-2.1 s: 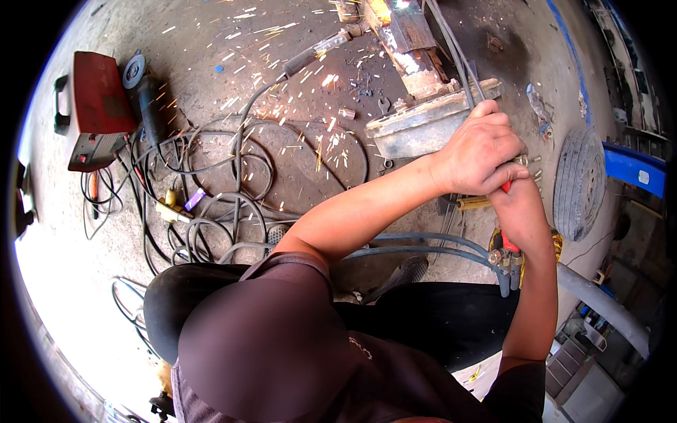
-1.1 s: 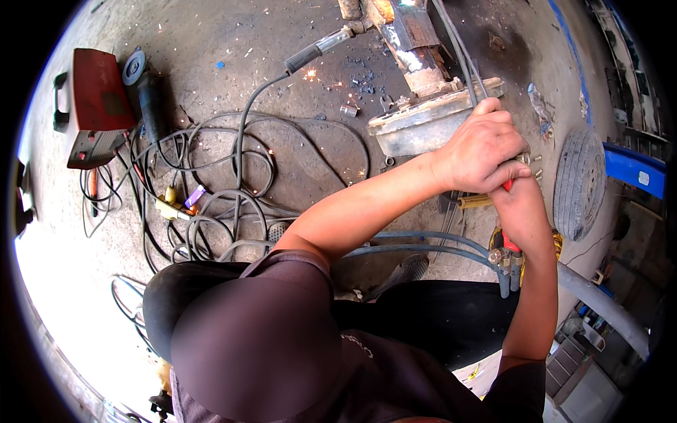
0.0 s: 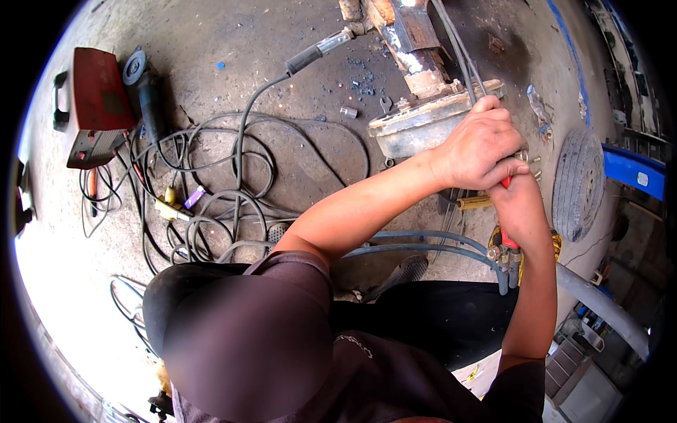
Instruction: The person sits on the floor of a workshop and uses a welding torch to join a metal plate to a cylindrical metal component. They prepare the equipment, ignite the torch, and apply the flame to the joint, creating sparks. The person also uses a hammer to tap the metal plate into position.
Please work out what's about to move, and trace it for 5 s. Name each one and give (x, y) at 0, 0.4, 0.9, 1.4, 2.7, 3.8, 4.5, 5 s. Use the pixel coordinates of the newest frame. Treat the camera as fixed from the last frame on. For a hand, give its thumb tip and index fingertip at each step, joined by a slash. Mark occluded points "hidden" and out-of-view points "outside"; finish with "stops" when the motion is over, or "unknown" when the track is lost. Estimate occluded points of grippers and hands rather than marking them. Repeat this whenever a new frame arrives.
red-handled gas cutting torch: (507, 182) (506, 182) (506, 185) (507, 186) (573, 222) (526, 190) (511, 160) (521, 164)
left hand: (520, 176)/(516, 152) (520, 177)/(515, 152) (520, 180)/(516, 154) (521, 180)/(516, 155) (539, 258)/(533, 239) (459, 262)/(456, 249) (241, 47)/(262, 11) outside
right hand: (487, 177)/(489, 175) (486, 178)/(490, 176) (488, 179)/(492, 178) (488, 180)/(491, 177) (567, 211)/(564, 222) (520, 195)/(522, 195) (501, 167)/(507, 164) (524, 314)/(527, 311)

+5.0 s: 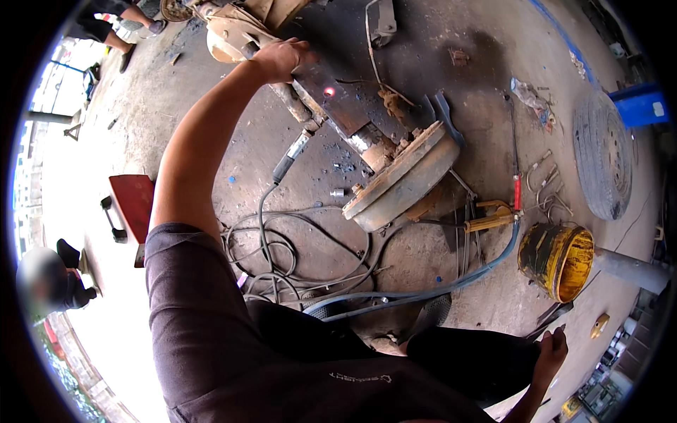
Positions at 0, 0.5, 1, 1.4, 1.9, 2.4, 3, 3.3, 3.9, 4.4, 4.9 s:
notched steel bracket plate: (329, 97) (326, 97) (333, 104) (342, 130) outside (406, 360) (366, 261) (356, 245) hidden hidden hidden
left hand: (288, 74)/(316, 56) (282, 80)/(317, 53) (281, 82)/(311, 58) (296, 121)/(301, 85) (171, 202)/(160, 101) (231, 314)/(220, 211) (315, 264)/(324, 242) (297, 243)/(311, 230) outside unknown
right hand: (547, 332)/(554, 327) (539, 348)/(548, 341) (532, 351)/(539, 347) (512, 329)/(521, 316) (409, 217)/(404, 200) (439, 303)/(376, 243) (426, 267)/(420, 257) (410, 232)/(401, 226) unknown

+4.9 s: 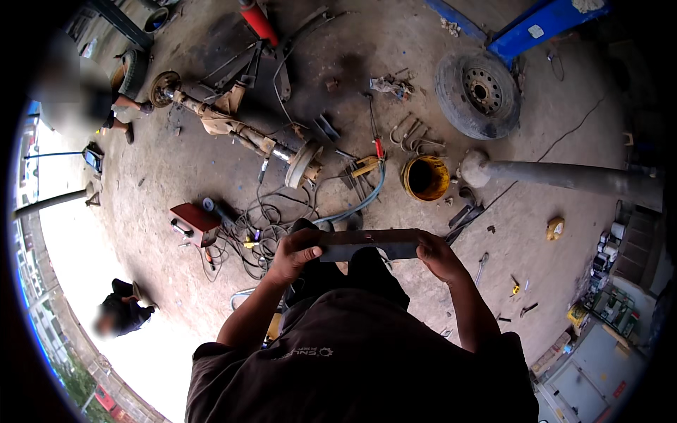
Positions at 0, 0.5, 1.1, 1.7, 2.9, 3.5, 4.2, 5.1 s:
notched steel bracket plate: (367, 242) (308, 90) hidden hidden hidden hidden hidden (265, 114)
left hand: (321, 251)/(324, 235) (239, 112)/(254, 100) unknown
right hand: (418, 245)/(407, 233) (386, 77)/(368, 75) unknown

